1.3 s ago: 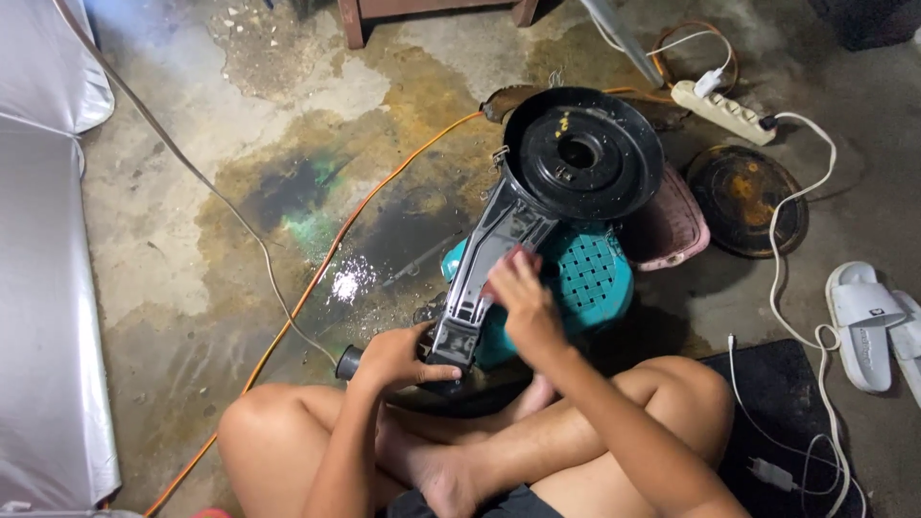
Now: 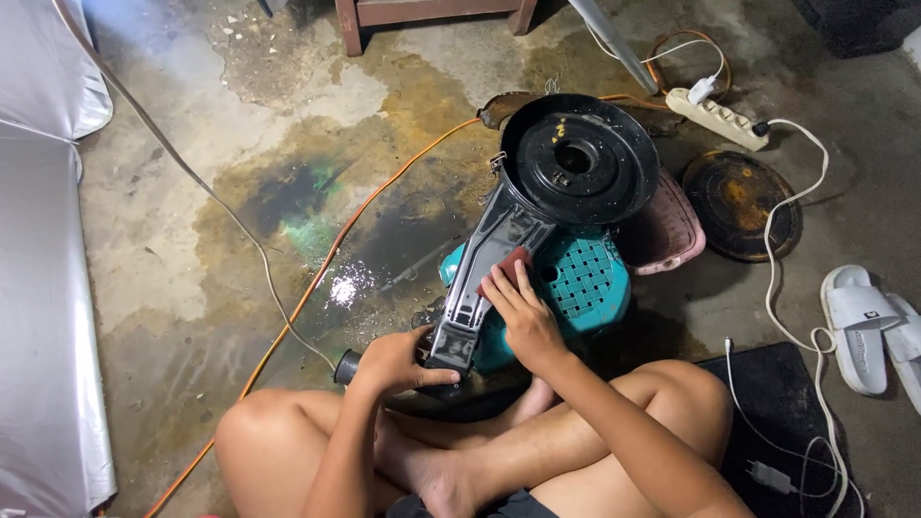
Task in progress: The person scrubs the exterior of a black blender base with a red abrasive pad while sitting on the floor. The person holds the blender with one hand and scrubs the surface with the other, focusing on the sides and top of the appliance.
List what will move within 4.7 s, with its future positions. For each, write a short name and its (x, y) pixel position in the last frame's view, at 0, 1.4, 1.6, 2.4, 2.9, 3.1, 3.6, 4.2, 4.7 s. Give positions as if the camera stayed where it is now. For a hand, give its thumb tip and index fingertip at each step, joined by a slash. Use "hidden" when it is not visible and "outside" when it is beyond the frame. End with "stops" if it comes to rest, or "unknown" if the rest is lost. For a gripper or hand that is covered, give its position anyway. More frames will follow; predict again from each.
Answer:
red abrasive pad: (508, 268) (531, 257) (546, 243) (546, 246) (537, 256) (559, 236) (533, 251) (525, 256) (535, 244)
right hand: (511, 307)/(480, 279) (533, 305)/(493, 276) (547, 291)/(507, 261) (546, 290)/(505, 264) (534, 299)/(496, 274) (548, 272)/(517, 246) (539, 295)/(496, 269) (529, 300)/(488, 276) (532, 287)/(497, 264)

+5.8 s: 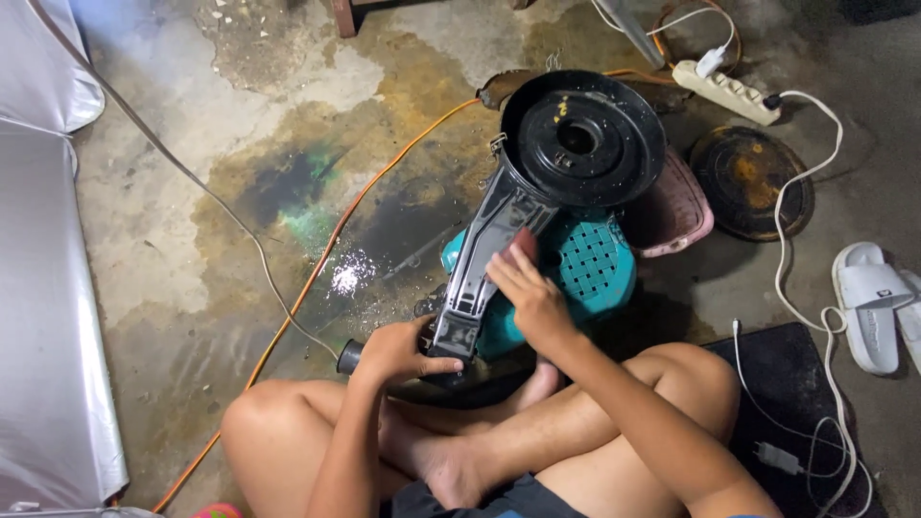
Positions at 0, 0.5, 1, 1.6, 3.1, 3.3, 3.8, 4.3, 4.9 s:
red abrasive pad: (522, 246) (539, 225) (522, 245) (538, 225) (522, 244) (535, 227) (529, 237) (534, 230) (537, 225)
right hand: (524, 294)/(484, 268) (540, 266)/(502, 242) (524, 293)/(486, 265) (541, 273)/(501, 243) (520, 292)/(484, 276) (525, 271)/(496, 260) (529, 283)/(491, 272) (527, 275)/(492, 262) (533, 265)/(500, 253)

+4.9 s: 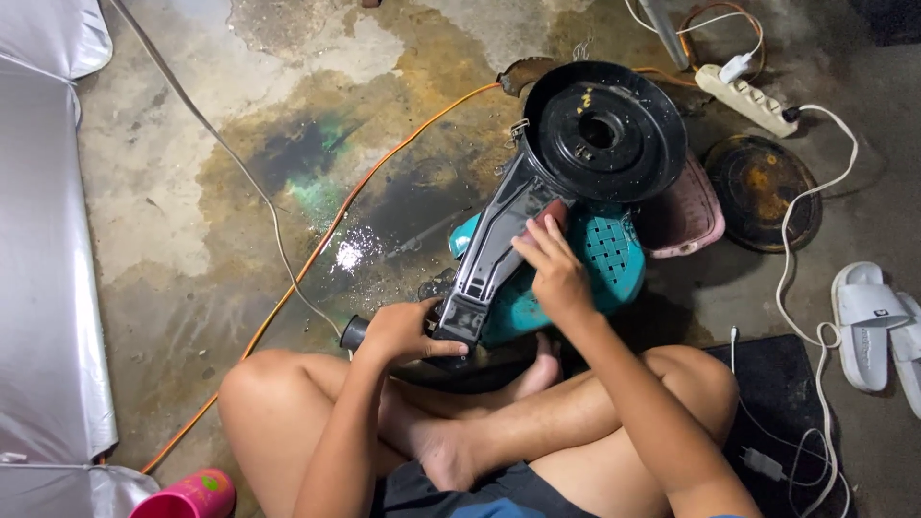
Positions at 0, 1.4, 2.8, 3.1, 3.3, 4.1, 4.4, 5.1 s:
red abrasive pad: (551, 216) (562, 212) (548, 224) (544, 227) (540, 227) (533, 231) (536, 232) (557, 212)
right hand: (543, 255)/(512, 241) (554, 252)/(523, 235) (523, 260)/(506, 259) (515, 265)/(499, 263) (514, 267)/(501, 264) (500, 269)/(491, 273) (503, 273)/(495, 274) (525, 247)/(516, 250)

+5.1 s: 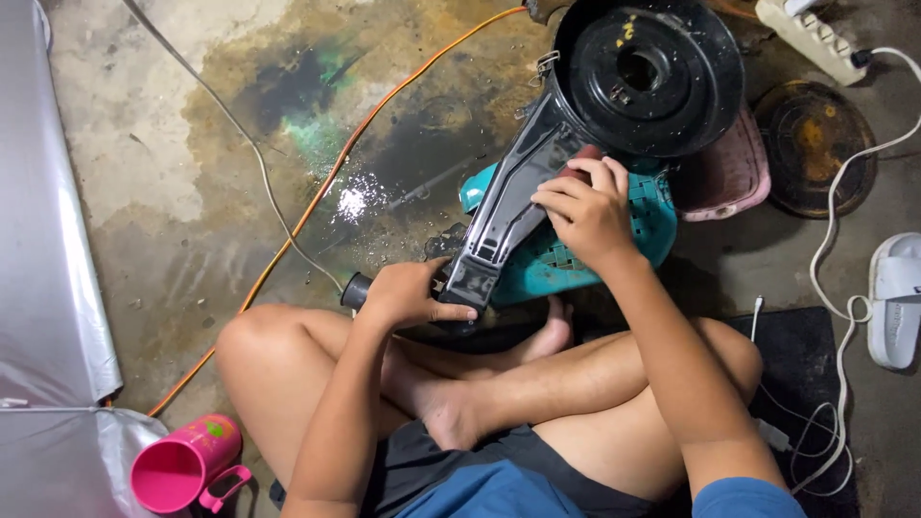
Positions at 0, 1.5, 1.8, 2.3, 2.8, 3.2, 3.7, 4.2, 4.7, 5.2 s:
red abrasive pad: (583, 158) (572, 157) (569, 155) (547, 171) (564, 162) (549, 173) (572, 157) (556, 168) (560, 167) (565, 159)
right hand: (544, 196)/(535, 200) (531, 195)/(520, 196) (530, 194)/(519, 195) (510, 215)/(499, 219) (522, 200)/(511, 204) (508, 215)/(498, 219) (528, 197)/(518, 199) (517, 210)/(506, 213) (518, 207)/(507, 214) (528, 197)/(516, 201)

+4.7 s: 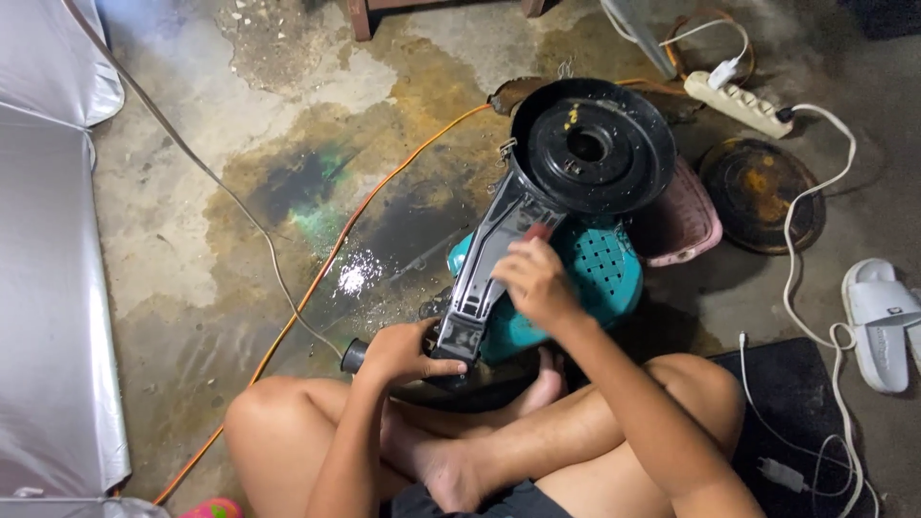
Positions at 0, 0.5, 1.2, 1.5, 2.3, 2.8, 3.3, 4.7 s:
red abrasive pad: (537, 233) (540, 225) (542, 227) (536, 231) (539, 226) (518, 247) (539, 230) (515, 248)
right hand: (504, 271)/(494, 278) (512, 261)/(501, 266) (506, 266)/(496, 270) (503, 268)/(493, 274) (509, 265)/(498, 268) (491, 292)/(480, 298) (508, 268)/(498, 271) (491, 292)/(481, 297)

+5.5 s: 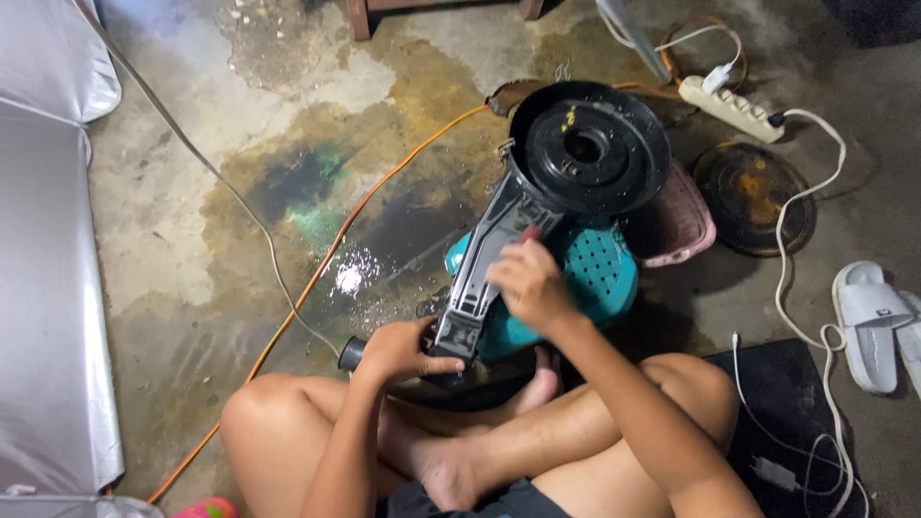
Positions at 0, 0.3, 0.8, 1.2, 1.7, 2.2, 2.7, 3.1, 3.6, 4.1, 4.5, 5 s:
red abrasive pad: (528, 235) (531, 230) (536, 226) (540, 226) (532, 234) (525, 235) (529, 226) (505, 244) (504, 229) (488, 239) (494, 234) (504, 224)
black blender base housing: (548, 190) (548, 189) (550, 188) (555, 190) (555, 190) (567, 179) (560, 192) (542, 190) (530, 186) stops
left hand: (462, 368)/(430, 321) (461, 368)/(431, 320) (462, 368)/(431, 321) (465, 368)/(434, 321) (467, 370)/(434, 323) (477, 362)/(445, 317) (464, 338)/(436, 326) (453, 332)/(421, 323) (443, 328)/(412, 315) stops
right hand: (495, 273)/(485, 280) (494, 268)/(486, 277) (505, 264)/(493, 268) (508, 262)/(497, 269) (501, 273)/(494, 276) (499, 286)/(492, 287) (502, 272)/(498, 275) (477, 291)/(474, 295) (474, 276)/(469, 281) (467, 287)/(465, 293) (467, 284)/(465, 290) (480, 268)/(474, 274)

